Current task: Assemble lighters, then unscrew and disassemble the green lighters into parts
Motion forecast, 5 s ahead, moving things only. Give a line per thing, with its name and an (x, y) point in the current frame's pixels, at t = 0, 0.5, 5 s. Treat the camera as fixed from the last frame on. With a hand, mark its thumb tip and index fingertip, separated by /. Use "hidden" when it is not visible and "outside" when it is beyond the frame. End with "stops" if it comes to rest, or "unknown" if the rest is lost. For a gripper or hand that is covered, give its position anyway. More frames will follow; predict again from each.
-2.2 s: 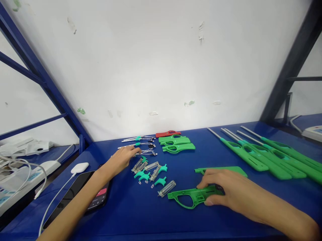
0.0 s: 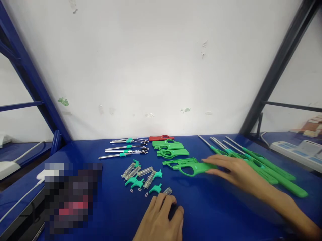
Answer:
green lighter cover half: (199, 168) (182, 162) (182, 162)
clear fuel tank: (167, 193) (167, 193) (153, 181)
left hand: (174, 213)/(182, 209) (174, 214)/(182, 210) outside
right hand: (208, 172)/(202, 163) (191, 164)/(188, 155) unknown

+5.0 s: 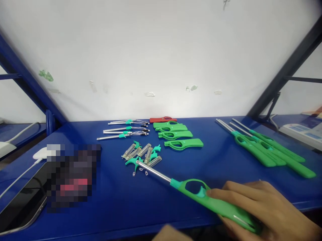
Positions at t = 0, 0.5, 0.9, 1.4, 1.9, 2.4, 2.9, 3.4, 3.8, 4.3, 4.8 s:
green utility lighter: hidden hidden (205, 209) (191, 195) (190, 194) stops
small red-handled screwdriver: hidden hidden hidden hidden (239, 183) (241, 174) (233, 168) (235, 169) (239, 170) (238, 167) (233, 171)

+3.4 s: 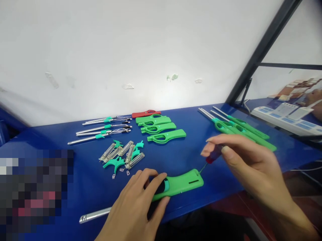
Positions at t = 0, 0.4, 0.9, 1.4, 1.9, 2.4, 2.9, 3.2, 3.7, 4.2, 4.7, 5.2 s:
small red-handled screwdriver: (210, 158) (214, 159) (213, 156) (208, 160) (217, 155) (216, 156) (216, 159) (214, 156) (215, 160) (215, 158) (215, 158) (218, 163)
right hand: (218, 150)/(207, 147) (219, 151)/(214, 150) (215, 154)/(216, 150) (212, 160)/(211, 156) (223, 150)/(222, 149) (221, 151)/(217, 150) (215, 158)/(220, 154) (218, 152)/(212, 144) (215, 160)/(213, 153) (219, 154)/(214, 150) (221, 154)/(217, 149) (218, 163)/(224, 163)

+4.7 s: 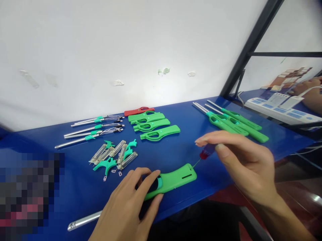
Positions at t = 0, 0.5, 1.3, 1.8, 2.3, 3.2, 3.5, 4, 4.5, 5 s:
green utility lighter: (166, 182) (166, 182) (166, 182) (166, 182) (166, 182) (166, 182) (166, 181) (166, 181) (166, 180) (183, 171)
small red-handled screwdriver: (204, 155) (208, 159) (204, 153) (200, 157) (203, 156) (202, 155) (205, 154) (202, 151) (217, 162) (222, 166)
right hand: (212, 150)/(206, 145) (208, 160)/(213, 160) (207, 148)/(203, 139) (199, 164)/(203, 157) (205, 157)/(207, 151) (203, 157)/(208, 149) (200, 160)/(207, 147) (200, 157)/(205, 142) (192, 156)/(187, 154) (194, 164)/(199, 171)

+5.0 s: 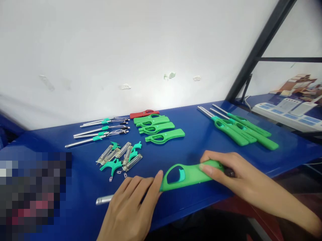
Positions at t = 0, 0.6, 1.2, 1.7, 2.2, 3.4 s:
green utility lighter: (189, 175) (187, 176) (189, 173) (185, 183) (185, 181) (189, 179)
small red-handled screwdriver: (229, 172) (230, 174) (221, 175) (195, 191) (191, 189) (227, 173)
left hand: (155, 191)/(163, 174) (155, 195)/(163, 189) (153, 186)/(156, 179) (154, 187)/(159, 183) stops
right hand: (199, 169)/(205, 176) (202, 174)/(199, 169) (199, 174)/(193, 164) (171, 192)/(170, 175) (168, 186)/(172, 176) (206, 179)/(200, 165)

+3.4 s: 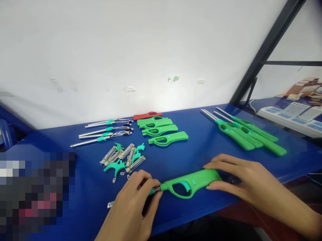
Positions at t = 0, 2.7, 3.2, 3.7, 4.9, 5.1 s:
green utility lighter: (193, 183) hidden hidden (187, 177) (187, 188) (185, 188)
small red-handled screwdriver: (232, 179) (234, 165) (189, 153) (153, 143) (215, 193) (213, 192)
metal lighter nozzle with wires: (152, 191) hidden hidden (149, 188) (142, 192) (140, 191)
right hand: (210, 184)/(204, 169) (210, 163)/(211, 167) (130, 145)/(130, 137) (139, 154)/(144, 150) (190, 192)/(184, 177) (188, 190)/(183, 176)

